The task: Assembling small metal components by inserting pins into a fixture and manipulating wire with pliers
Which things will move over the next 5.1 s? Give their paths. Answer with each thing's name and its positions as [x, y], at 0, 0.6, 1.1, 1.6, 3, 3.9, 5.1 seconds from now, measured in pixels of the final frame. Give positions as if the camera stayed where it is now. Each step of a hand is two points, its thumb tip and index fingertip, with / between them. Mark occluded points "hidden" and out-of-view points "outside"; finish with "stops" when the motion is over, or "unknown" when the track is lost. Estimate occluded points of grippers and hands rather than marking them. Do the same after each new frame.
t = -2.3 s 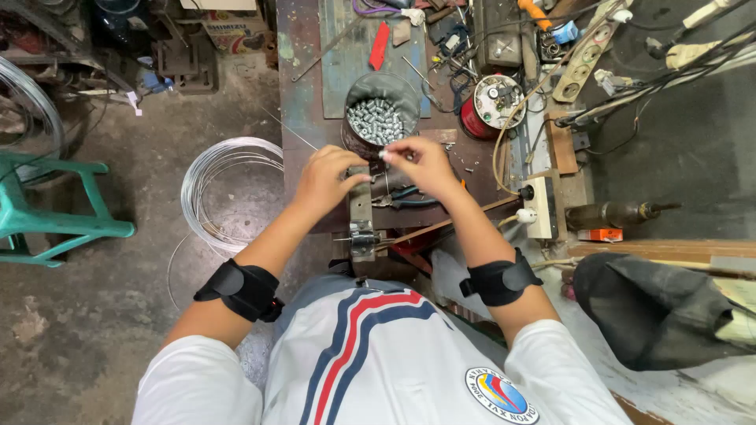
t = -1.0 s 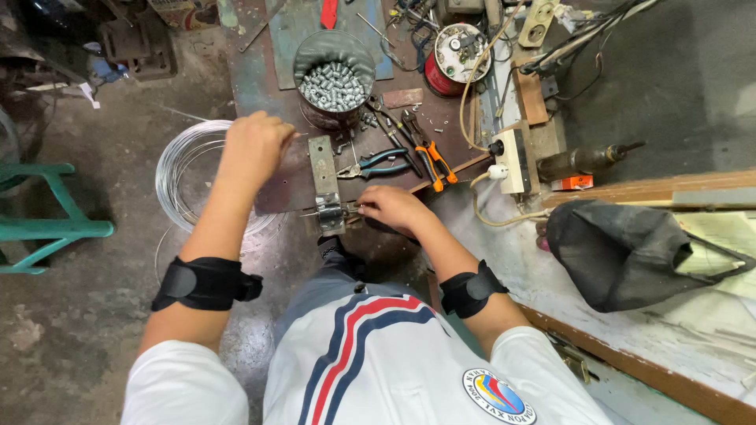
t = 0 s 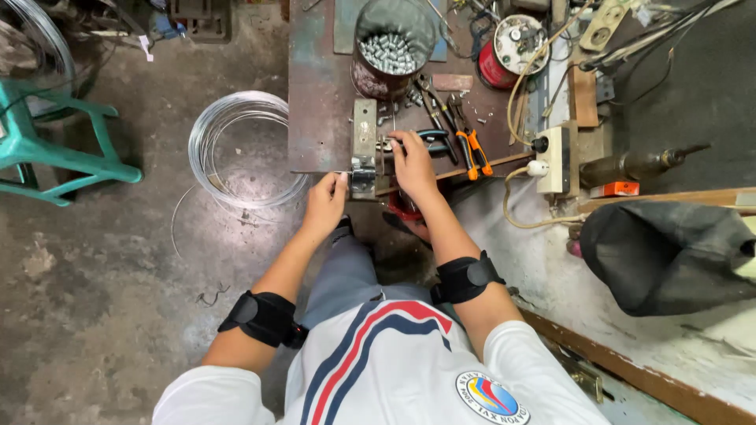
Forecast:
metal hand crank of the winding jig: [384, 156] [382, 157] [380, 159] [380, 163] [383, 169] [381, 190] [383, 184]
right hand: [395, 143]/[392, 135] [391, 140]/[386, 130] [392, 142]/[385, 127] [389, 145]/[385, 134] [394, 153]/[389, 139] [386, 196]/[384, 189] [395, 191]/[393, 180]

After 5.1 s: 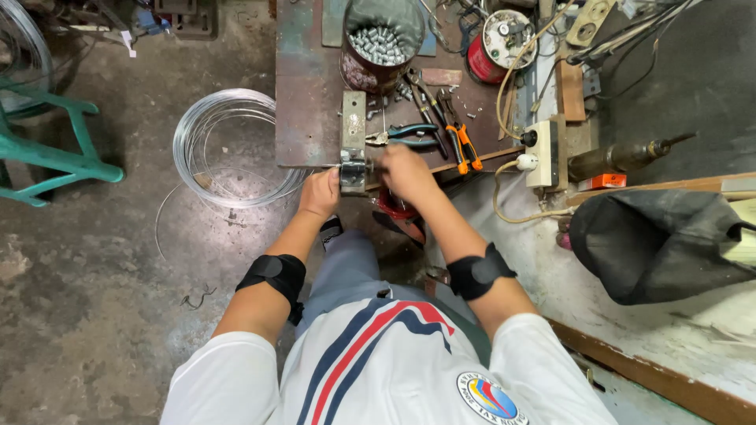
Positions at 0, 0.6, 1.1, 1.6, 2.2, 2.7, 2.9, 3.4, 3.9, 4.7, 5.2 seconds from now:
metal hand crank of the winding jig: [373, 165] [376, 146] [372, 189] [374, 145] [379, 163] [372, 189] [377, 176] [370, 187] [373, 144] [371, 155] [376, 158]
thin silver wire strand: [312, 172] [310, 173] [308, 171] [305, 175] [305, 178] [304, 181] [302, 183] [299, 183] stops
right hand: [386, 177]/[384, 166] [387, 135]/[390, 123] [382, 210]/[379, 201] [391, 137]/[379, 124] [394, 175]/[390, 164] [380, 205]/[383, 196] [391, 195]/[387, 187] [379, 204]/[380, 189] [384, 131]/[384, 123] [388, 148]/[377, 138] [391, 161]/[387, 152]

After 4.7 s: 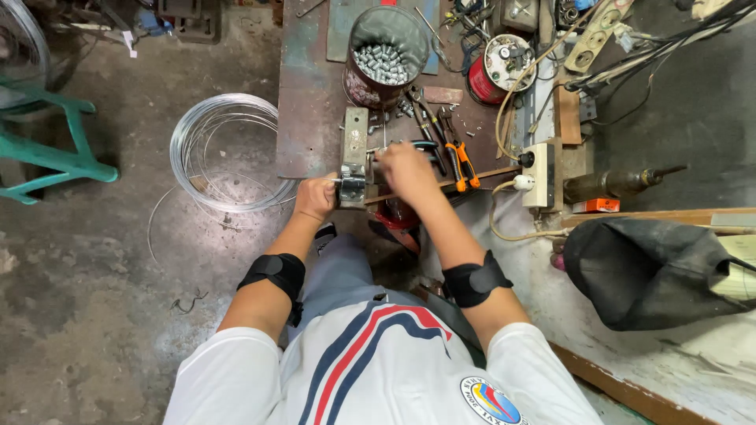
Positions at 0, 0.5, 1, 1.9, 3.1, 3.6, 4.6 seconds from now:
metal hand crank of the winding jig: [373, 170] [380, 175] [373, 198] [375, 203] [376, 159] [380, 188] [379, 174]
left hand: [335, 179]/[336, 184] [336, 179]/[334, 184] [338, 181]/[339, 184] [339, 179]/[341, 184] [338, 175]/[341, 178] [340, 178]/[343, 178] [341, 178]/[347, 172]
right hand: [391, 164]/[380, 153] [395, 178]/[391, 169] [382, 213]/[380, 203] [385, 222]/[381, 213] [392, 146]/[384, 136] [395, 197]/[393, 194] [393, 181]/[384, 172]

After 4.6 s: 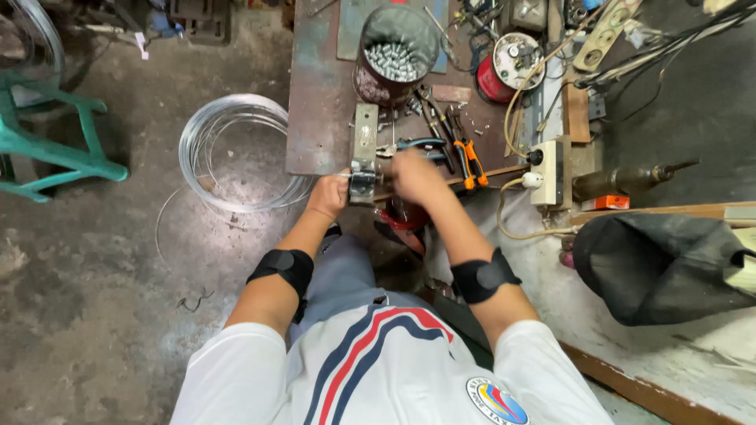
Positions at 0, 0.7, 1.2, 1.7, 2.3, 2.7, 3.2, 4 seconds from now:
metal hand crank of the winding jig: [385, 172] [382, 188] [385, 157] [387, 190] [377, 198] [387, 160] [384, 156] [378, 202]
right hand: [399, 180]/[390, 170] [390, 199]/[390, 191] [401, 145]/[397, 134] [406, 211]/[398, 200] [387, 214]/[386, 200] [397, 163]/[394, 153] [394, 151]/[390, 143] [390, 221]/[384, 205]

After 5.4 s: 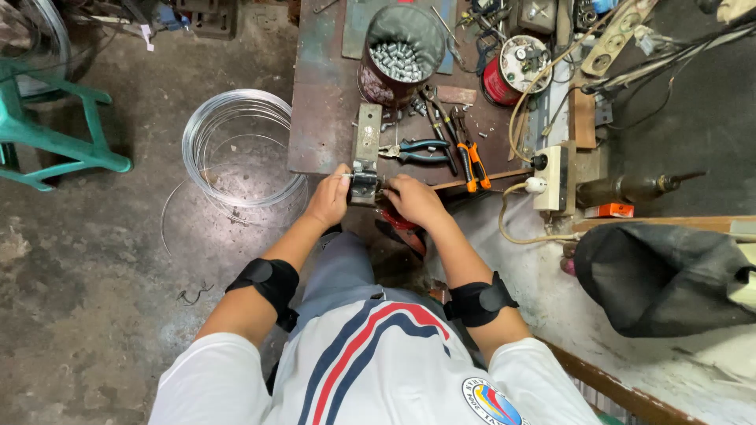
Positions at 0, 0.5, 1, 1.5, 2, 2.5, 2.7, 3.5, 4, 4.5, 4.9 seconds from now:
metal hand crank of the winding jig: [384, 189] [387, 183] [389, 193] [388, 194] [386, 197] [386, 195] [385, 197] [387, 213] [392, 185] [386, 164] [383, 184]
thin silver wire strand: [312, 196] [284, 190] [284, 191] [291, 181] stops
left hand: [346, 174]/[348, 177] [345, 173]/[346, 176] [354, 199]/[352, 194] [347, 201]/[349, 200] [345, 205]/[344, 200] [345, 201]/[342, 196] stops
right hand: [385, 193]/[388, 189] [391, 183]/[386, 177] [394, 190]/[394, 189] [392, 192]/[389, 195] [393, 197]/[390, 199] [393, 197]/[386, 197] [394, 199]/[383, 200] [398, 232]/[394, 237] [415, 194]/[405, 197] [401, 152]/[394, 148] [390, 176]/[388, 174]

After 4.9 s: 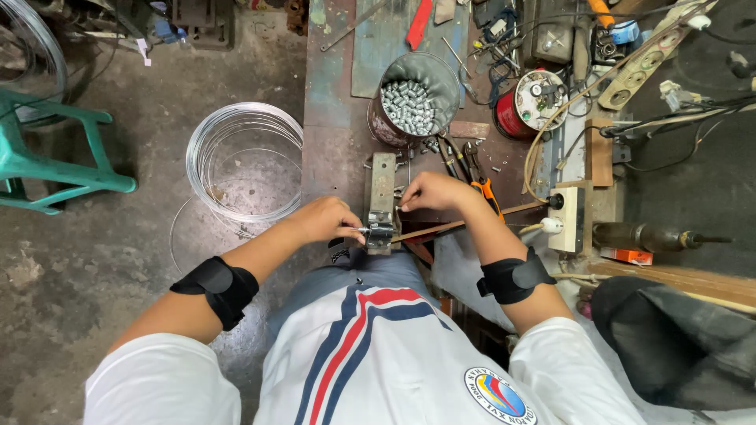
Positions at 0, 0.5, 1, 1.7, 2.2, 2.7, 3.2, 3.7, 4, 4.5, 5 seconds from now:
metal hand crank of the winding jig: [397, 217] [398, 230] [398, 232] [398, 235] [395, 229] [397, 239] [404, 223] [397, 204] [397, 204] [401, 240] [407, 207]
thin silver wire strand: [302, 224] [303, 225] [307, 229] [324, 218] [329, 211] [332, 206] [327, 215] [328, 213] [330, 215] [333, 210] [330, 209]
left hand: [362, 244]/[357, 235] [360, 245]/[357, 232] [361, 241]/[353, 238] [361, 234]/[357, 239] [358, 221]/[356, 230] [361, 214]/[361, 215] [384, 254]/[356, 205] [377, 250]/[362, 213] [354, 219]/[359, 216] [365, 203]/[364, 218] [364, 202]/[363, 217]
right hand: [404, 210]/[402, 206] [405, 241]/[404, 236] [404, 242]/[404, 240] [402, 243]/[402, 240] [401, 240]/[401, 244] [405, 261]/[398, 261] [420, 229]/[413, 222] [402, 204]/[404, 198] [398, 200]/[403, 196] [415, 245]/[423, 238] [422, 194]/[432, 190]

